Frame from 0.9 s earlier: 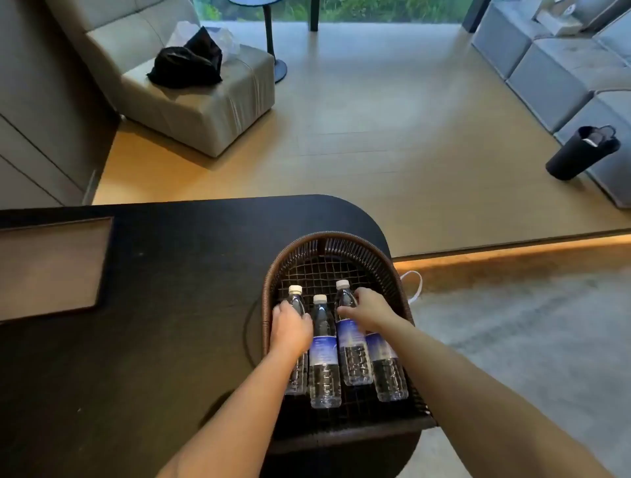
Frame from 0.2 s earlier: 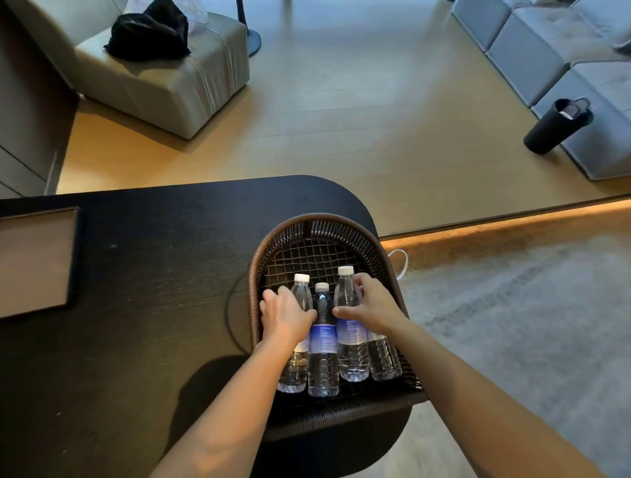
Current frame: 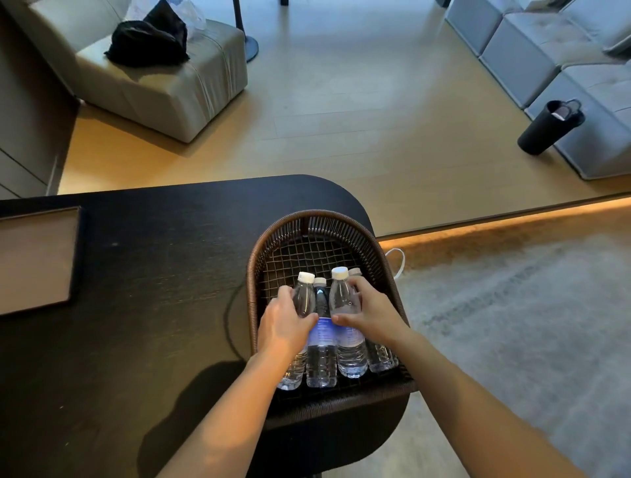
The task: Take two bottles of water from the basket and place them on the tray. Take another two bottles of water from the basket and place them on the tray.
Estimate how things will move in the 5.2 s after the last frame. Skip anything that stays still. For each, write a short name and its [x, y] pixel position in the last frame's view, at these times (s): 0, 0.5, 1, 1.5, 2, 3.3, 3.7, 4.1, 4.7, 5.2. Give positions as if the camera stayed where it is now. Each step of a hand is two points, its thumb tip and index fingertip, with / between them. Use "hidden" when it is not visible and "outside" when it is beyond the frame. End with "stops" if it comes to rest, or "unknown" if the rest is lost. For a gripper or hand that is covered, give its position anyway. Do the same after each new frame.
clear water bottle with blue label: [298, 332] [288, 343] [147, 425] outside outside outside outside stops
clear water bottle with blue label: [347, 323] [347, 334] [237, 397] [32, 398] outside outside stops
left hand: [314, 313]/[299, 299] [306, 353]/[286, 314] [161, 444]/[121, 392] outside outside outside outside outside outside/[3, 418] [222, 399]/[215, 405]
right hand: [334, 320]/[342, 288] [330, 351]/[352, 301] [201, 430]/[234, 366] outside/[6, 362] outside outside outside outside [77, 397]/[103, 393] [287, 392]/[296, 400]

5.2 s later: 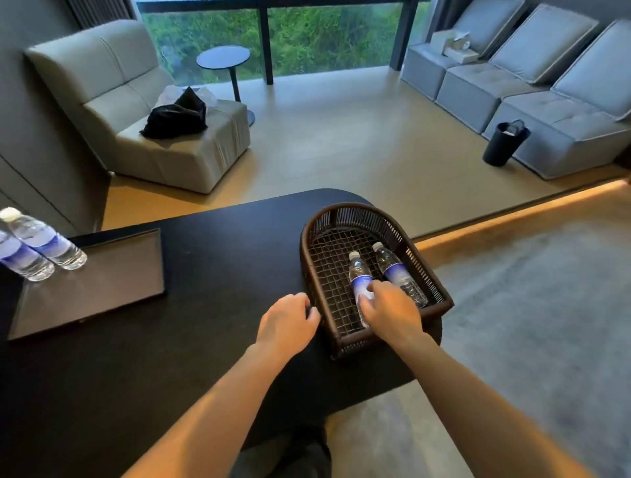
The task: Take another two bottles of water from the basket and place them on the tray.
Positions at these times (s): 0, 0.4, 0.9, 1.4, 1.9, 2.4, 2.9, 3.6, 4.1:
clear water bottle with blue label: [362, 286] [362, 286] [364, 293] [362, 291] [363, 273] [290, 283] [119, 342] outside [3, 272]
clear water bottle with blue label: [398, 275] [398, 275] [387, 280] [386, 278] [393, 268] [344, 270] [186, 318] [40, 282] [36, 262]
left hand: [317, 306]/[313, 310] [370, 272]/[359, 272] [371, 274]/[355, 271] [371, 276]/[356, 269] [375, 273]/[360, 251] [308, 289]/[290, 256] [136, 339]/[106, 316] [5, 286]/outside [17, 274]/outside
right hand: [360, 295]/[367, 301] [395, 264]/[402, 266] [379, 268]/[391, 261] [373, 268]/[381, 261] [384, 270]/[392, 248] [332, 281]/[344, 245] [171, 325]/[179, 286] [22, 292]/[40, 263] [23, 274]/[36, 247]

